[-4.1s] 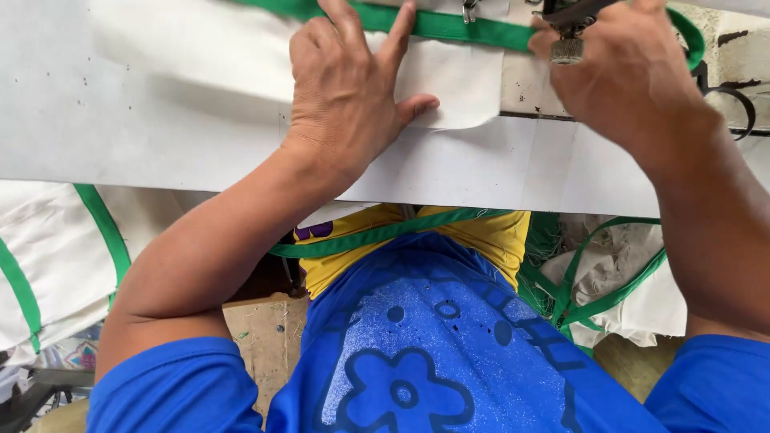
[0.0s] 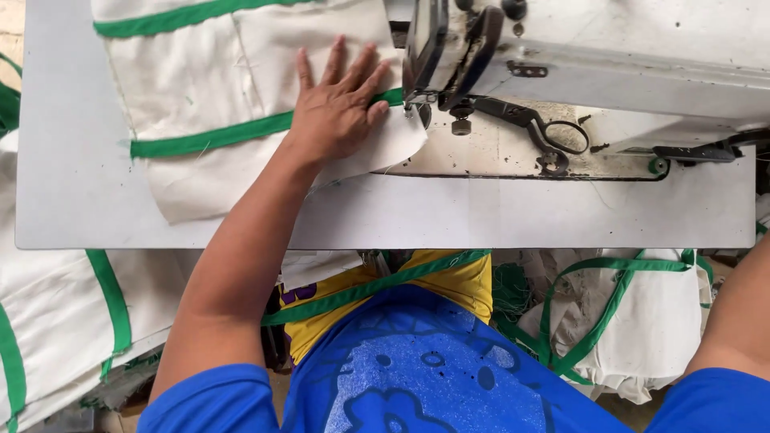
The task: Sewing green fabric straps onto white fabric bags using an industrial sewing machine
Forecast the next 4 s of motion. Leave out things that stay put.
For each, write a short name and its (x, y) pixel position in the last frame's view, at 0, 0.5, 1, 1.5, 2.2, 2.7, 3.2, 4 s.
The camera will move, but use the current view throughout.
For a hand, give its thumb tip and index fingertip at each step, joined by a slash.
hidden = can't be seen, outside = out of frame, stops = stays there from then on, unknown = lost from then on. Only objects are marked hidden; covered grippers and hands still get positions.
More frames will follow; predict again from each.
white bag panel with green straps: (247, 90) (229, 133) (123, 205) (151, 199) (204, 203) (147, 199) (28, 265) (16, 283)
left hand: (385, 104)/(383, 61) (382, 103)/(368, 60) (247, 124)/(239, 79) (238, 114)/(224, 122) (63, 204)/(68, 207) outside outside (134, 232)/(85, 200)

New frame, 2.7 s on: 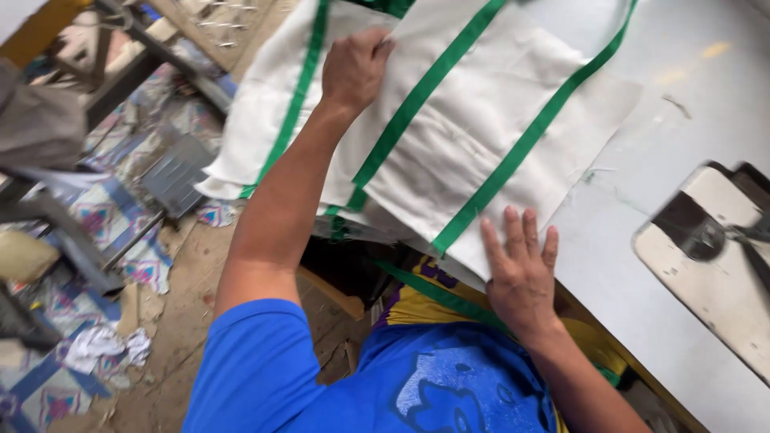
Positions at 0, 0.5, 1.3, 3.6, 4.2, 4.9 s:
white bag panel with green straps: (475, 126) (323, 91) (316, 94) hidden hidden (335, 125)
large plain white fabric panel: hidden hidden hidden hidden outside (570, 175)
left hand: (389, 40)/(383, 49) (235, 66)/(238, 66) (405, 131)/(395, 86) (600, 396)/(607, 392) outside (646, 49)/(649, 92)
right hand: (507, 264)/(485, 220) (375, 184)/(352, 161) (391, 208)/(367, 178) outside outside outside/(604, 407)

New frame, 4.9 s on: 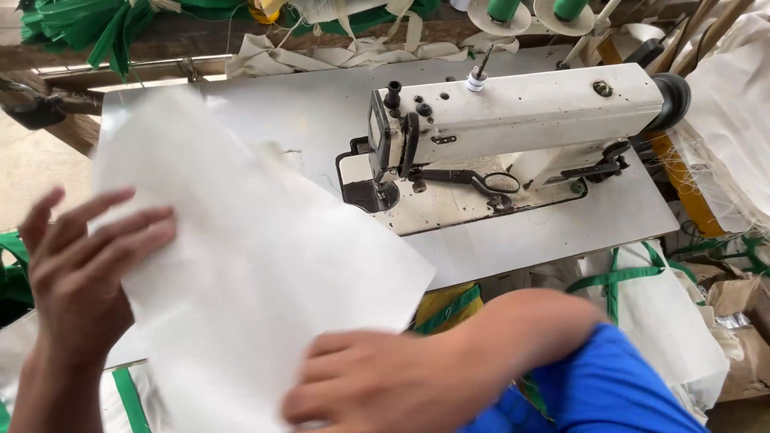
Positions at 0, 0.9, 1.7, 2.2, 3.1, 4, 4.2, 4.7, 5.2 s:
large plain white fabric panel: (247, 271) (255, 270) (250, 238) stops
small white pocket piece: hidden hidden (271, 382) (504, 336) (451, 322) (310, 213) (310, 220) (312, 245) (306, 254)
chain of white pocket pieces: hidden (315, 336) (339, 336) (371, 346) (507, 335) (379, 327) stops
left hand: (130, 227)/(171, 231) (292, 334)/(296, 329) (254, 424)/(242, 410) (437, 347)/(442, 348) (436, 299)/(448, 311) (274, 214)/(265, 188) (288, 225)/(283, 199) (285, 255)/(282, 227) (276, 263)/(274, 233)
right hand: outside/(298, 432) (378, 356)/(372, 352) (380, 323)/(379, 318) (510, 326)/(505, 319) (493, 334)/(481, 268) (346, 216)/(343, 189) (348, 238)/(341, 213) (378, 207)/(378, 200) (442, 175)/(442, 166)

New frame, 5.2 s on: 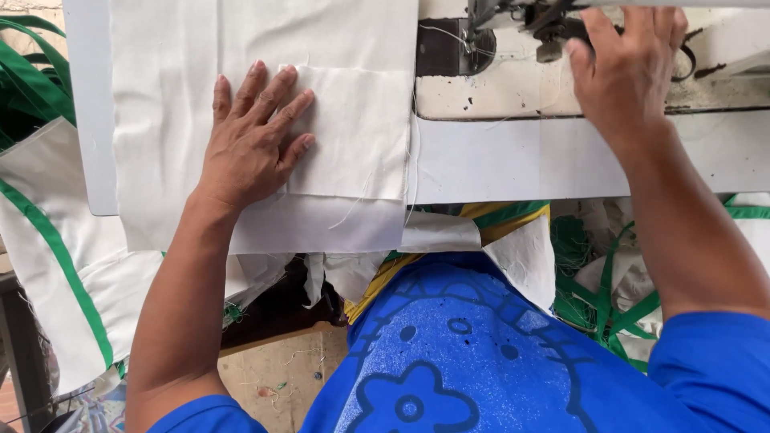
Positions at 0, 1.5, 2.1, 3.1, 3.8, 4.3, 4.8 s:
large plain white fabric panel: (265, 114) (300, 139) (302, 131) (309, 123) stops
small white pocket piece: (349, 132) (393, 145) (420, 133) (405, 136) (400, 133) (401, 123) (401, 124)
black scissors: (644, 42) (636, 57) stops
left hand: (309, 140)/(308, 94) (334, 94)/(336, 94) (447, 36)/(458, 5) (458, 71)/(450, 15) (460, 81)/(446, 18) (460, 53)/(442, 22) (463, 57)/(443, 24)
right hand: (574, 39)/(582, 22) (445, 97)/(455, 88) (446, 96)/(446, 80) (443, 145)/(448, 117) (423, 200)/(433, 167) (414, 209)/(434, 145) (410, 217)/(435, 141)

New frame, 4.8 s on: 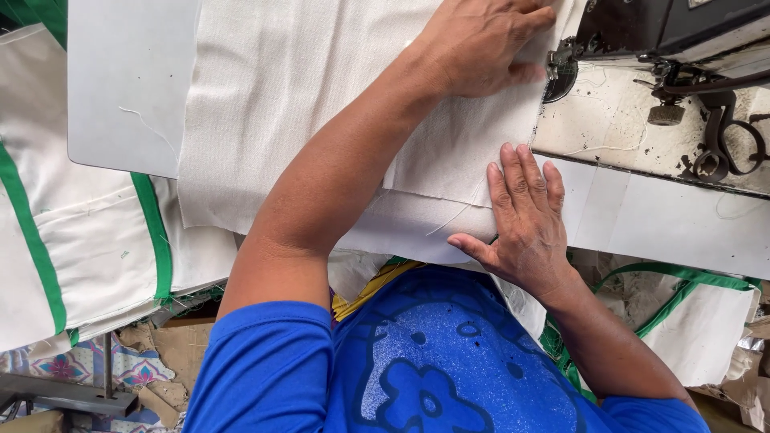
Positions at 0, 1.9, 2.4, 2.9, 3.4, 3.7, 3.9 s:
large plain white fabric panel: (361, 108) (357, 110) (364, 107) (369, 124) (375, 123) (374, 125) (370, 133)
small white pocket piece: (457, 135) (463, 127) (464, 130) (472, 132) (473, 126) (471, 128) (467, 133)
left hand: (542, 77)/(532, 34) (531, 57)/(539, 20) unknown
right hand: (445, 239)/(492, 164) (509, 143)/(535, 98) (539, 134)/(554, 100) (506, 227)/(512, 219) (504, 228)/(503, 220) stops

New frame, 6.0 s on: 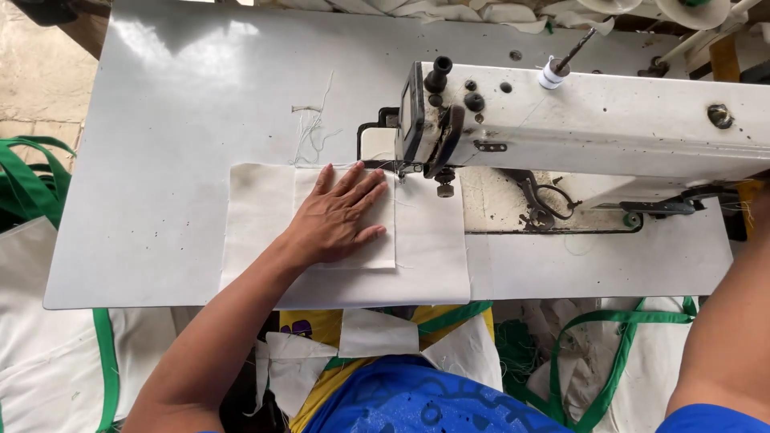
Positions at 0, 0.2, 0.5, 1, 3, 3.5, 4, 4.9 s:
large plain white fabric panel: (346, 235) (341, 235) (291, 229) (311, 220) (282, 292) stops
small white pocket piece: (345, 219) (338, 214) (283, 195) (297, 192) (287, 232) stops
green fabric strap: (448, 319) (448, 319) (448, 319) (448, 319) outside outside (305, 430) (321, 273)
left hand: (386, 232)/(386, 185) (380, 227)/(380, 181) (313, 198)/(309, 155) (357, 207)/(345, 148) outside outside outside (226, 227)/(231, 201)

